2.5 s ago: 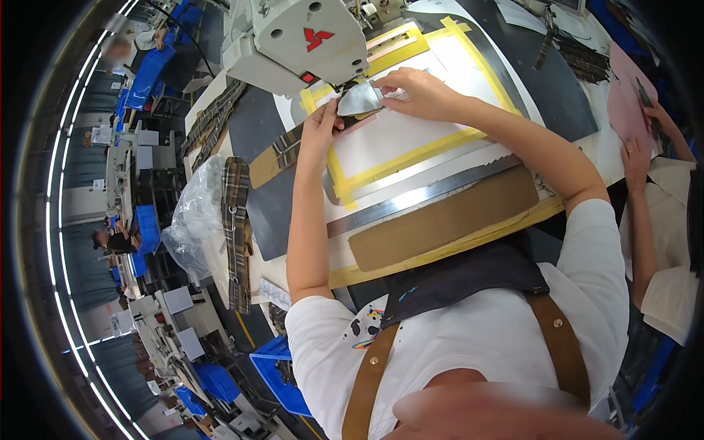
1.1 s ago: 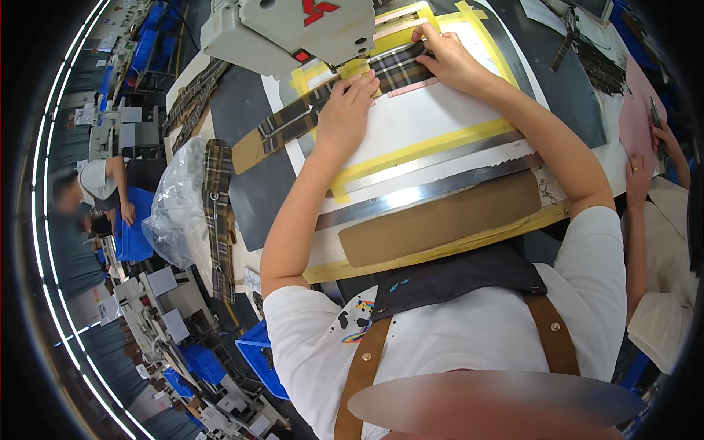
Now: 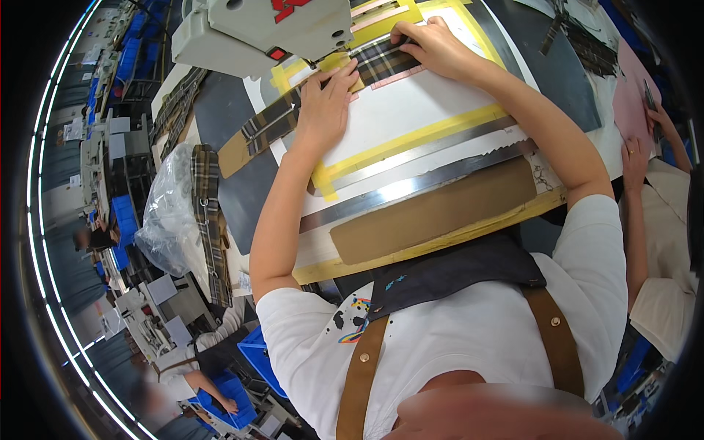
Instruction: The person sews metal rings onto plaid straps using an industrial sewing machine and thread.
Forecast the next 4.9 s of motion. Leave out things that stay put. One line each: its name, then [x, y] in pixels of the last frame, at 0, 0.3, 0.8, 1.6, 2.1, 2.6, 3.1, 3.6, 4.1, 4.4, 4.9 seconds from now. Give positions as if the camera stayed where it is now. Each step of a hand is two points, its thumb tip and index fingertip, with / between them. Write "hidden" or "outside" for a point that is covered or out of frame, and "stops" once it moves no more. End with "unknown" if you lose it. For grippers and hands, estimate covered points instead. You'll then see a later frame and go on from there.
plaid strap with tan end: [301, 102] [302, 101] [313, 88] [310, 91] [303, 93] [305, 91] [306, 91] [306, 93] [304, 93] stops
left hand: [347, 93]/[357, 68] [346, 98]/[366, 78] [343, 98]/[368, 79] [348, 97]/[366, 75] [342, 98]/[371, 77] [348, 98]/[369, 76] [367, 100]/[364, 73] [375, 105]/[372, 76] stops
right hand: [404, 47]/[398, 41] [403, 47]/[397, 41] [430, 36]/[421, 32] [434, 63]/[421, 52] [439, 56]/[424, 52] [389, 80]/[365, 59] [389, 103]/[368, 62] [450, 63]/[426, 44] [438, 83]/[413, 58] [413, 65]/[389, 49] [392, 85]/[365, 62]

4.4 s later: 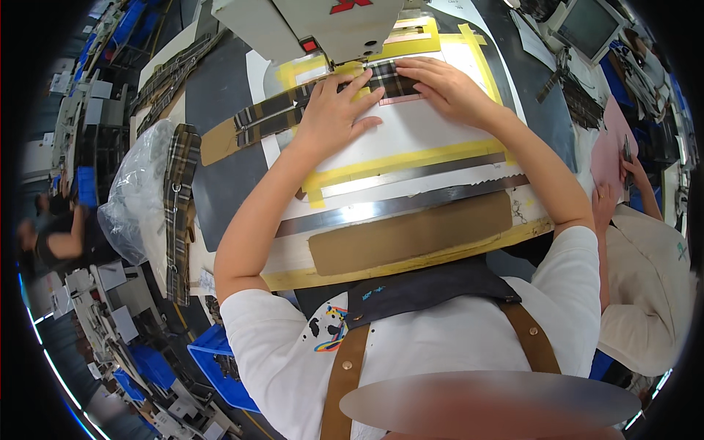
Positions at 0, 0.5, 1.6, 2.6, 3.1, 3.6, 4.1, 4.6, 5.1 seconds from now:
plaid strap with tan end: [308, 95] [306, 98] [304, 97] [305, 96] [306, 96] [306, 94] [304, 88] [305, 84] [300, 80]
right hand: [420, 90]/[401, 70] [397, 104]/[377, 76] [396, 130]/[386, 77] [394, 131]/[387, 78] [395, 129]/[386, 78] [392, 127]/[385, 76] [390, 118]/[383, 70] [388, 112]/[381, 65] [386, 105]/[379, 58]

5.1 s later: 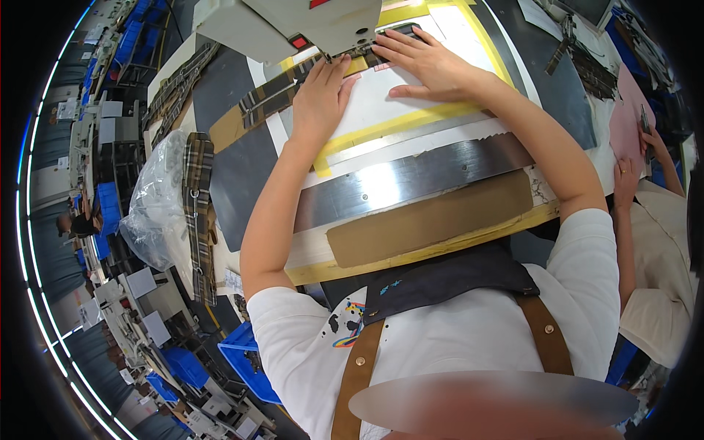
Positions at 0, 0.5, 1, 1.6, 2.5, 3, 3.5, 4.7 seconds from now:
plaid strap with tan end: [303, 76] [301, 72] [303, 66] [300, 69] [313, 75] [293, 83] hidden [292, 86]
yellow slotted template flap: [396, 7] [396, 7] [396, 7] [396, 7] [396, 7] [396, 7] [399, 10] [391, 51]
left hand: [354, 78]/[348, 58] [352, 72]/[348, 53] [349, 69]/[346, 51] [341, 70]/[339, 53] [353, 88]/[344, 61] [339, 88]/[325, 66] unknown
right hand: [392, 91]/[379, 45] [391, 84]/[377, 38] [388, 78]/[376, 33] [383, 84]/[372, 34] [397, 93]/[387, 46] [423, 71]/[413, 34] [404, 14]/outside [420, 80]/[419, 51]

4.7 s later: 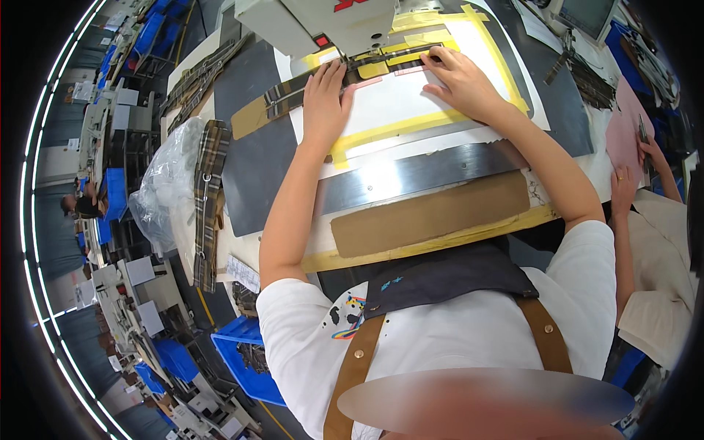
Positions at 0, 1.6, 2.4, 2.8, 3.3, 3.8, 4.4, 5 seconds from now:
small metal ring: hidden hidden hidden [625, 75] [358, 126] [305, 86] [309, 81] [311, 76]
left hand: [354, 86]/[343, 65] [340, 91]/[332, 70] [339, 95]/[331, 75] [343, 97]/[343, 93] [351, 126]/[366, 123] [299, 83]/[304, 77] [299, 79]/[309, 75] [317, 76]/[323, 70]
right hand: [426, 86]/[427, 60] [597, 87]/[596, 84] [608, 69]/[609, 67] [619, 74]/[618, 63] [369, 124]/[358, 118] [339, 85]/[328, 70] [340, 82]/[325, 67] [338, 87]/[320, 66]

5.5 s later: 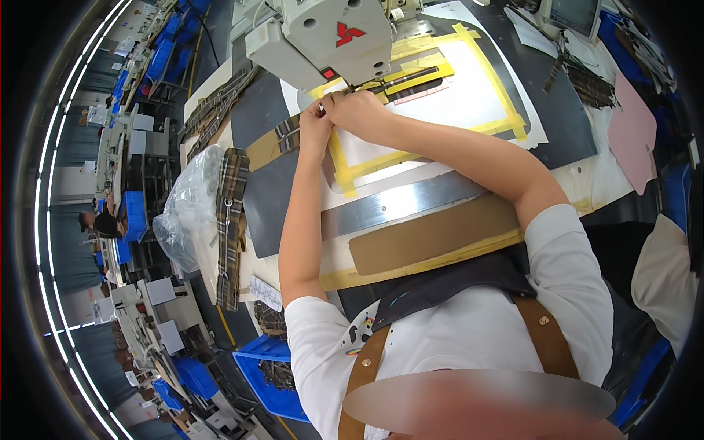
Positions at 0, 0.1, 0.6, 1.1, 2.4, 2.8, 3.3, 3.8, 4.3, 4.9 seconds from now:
small metal ring: [322, 108] [324, 106] [341, 103] hidden hidden hidden hidden hidden hidden hidden
left hand: [338, 107]/[340, 101] [340, 107]/[342, 101] [350, 102]/[350, 96] [368, 88]/[352, 85] [374, 95]/[353, 82] [379, 95]/[360, 82] [383, 98]/[370, 85] [382, 98]/[370, 86] [383, 114]/[376, 95] [383, 111]/[376, 93]
right hand: [343, 114]/[336, 102] [345, 114]/[337, 102] [358, 113]/[356, 103] [405, 80]/[404, 77] [408, 78]/[403, 72] [403, 98]/[387, 86] [404, 93]/[396, 82] [408, 91]/[394, 87] [407, 96]/[395, 88] [406, 98]/[394, 88]

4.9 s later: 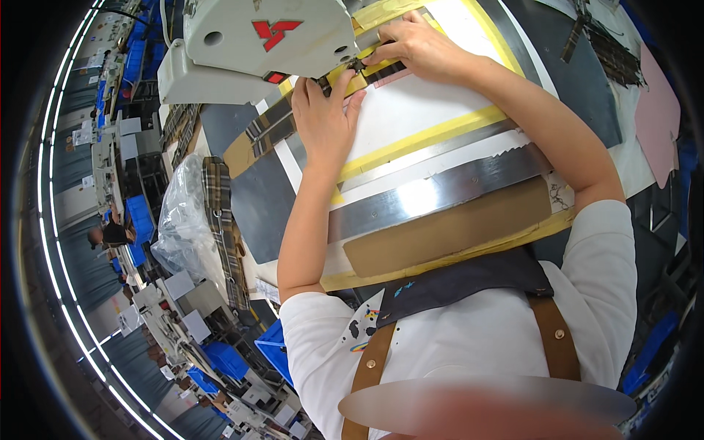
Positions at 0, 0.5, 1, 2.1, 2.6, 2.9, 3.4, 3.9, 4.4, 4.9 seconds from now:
left hand: [363, 92]/[352, 70] [363, 92]/[352, 71] [361, 92]/[350, 71] [361, 100]/[356, 73] [372, 106]/[369, 74] [366, 102]/[364, 75] [371, 106]/[369, 78] [383, 105]/[371, 77] [382, 104]/[367, 76] [389, 102]/[371, 74]
right hand: [389, 72]/[373, 61] [391, 69]/[373, 61] [393, 65]/[372, 59] [395, 60]/[372, 61] [394, 65]/[374, 61] [395, 58]/[373, 60] [399, 59]/[373, 61] [397, 60]/[373, 61] [395, 61]/[375, 61] [398, 54]/[378, 56]

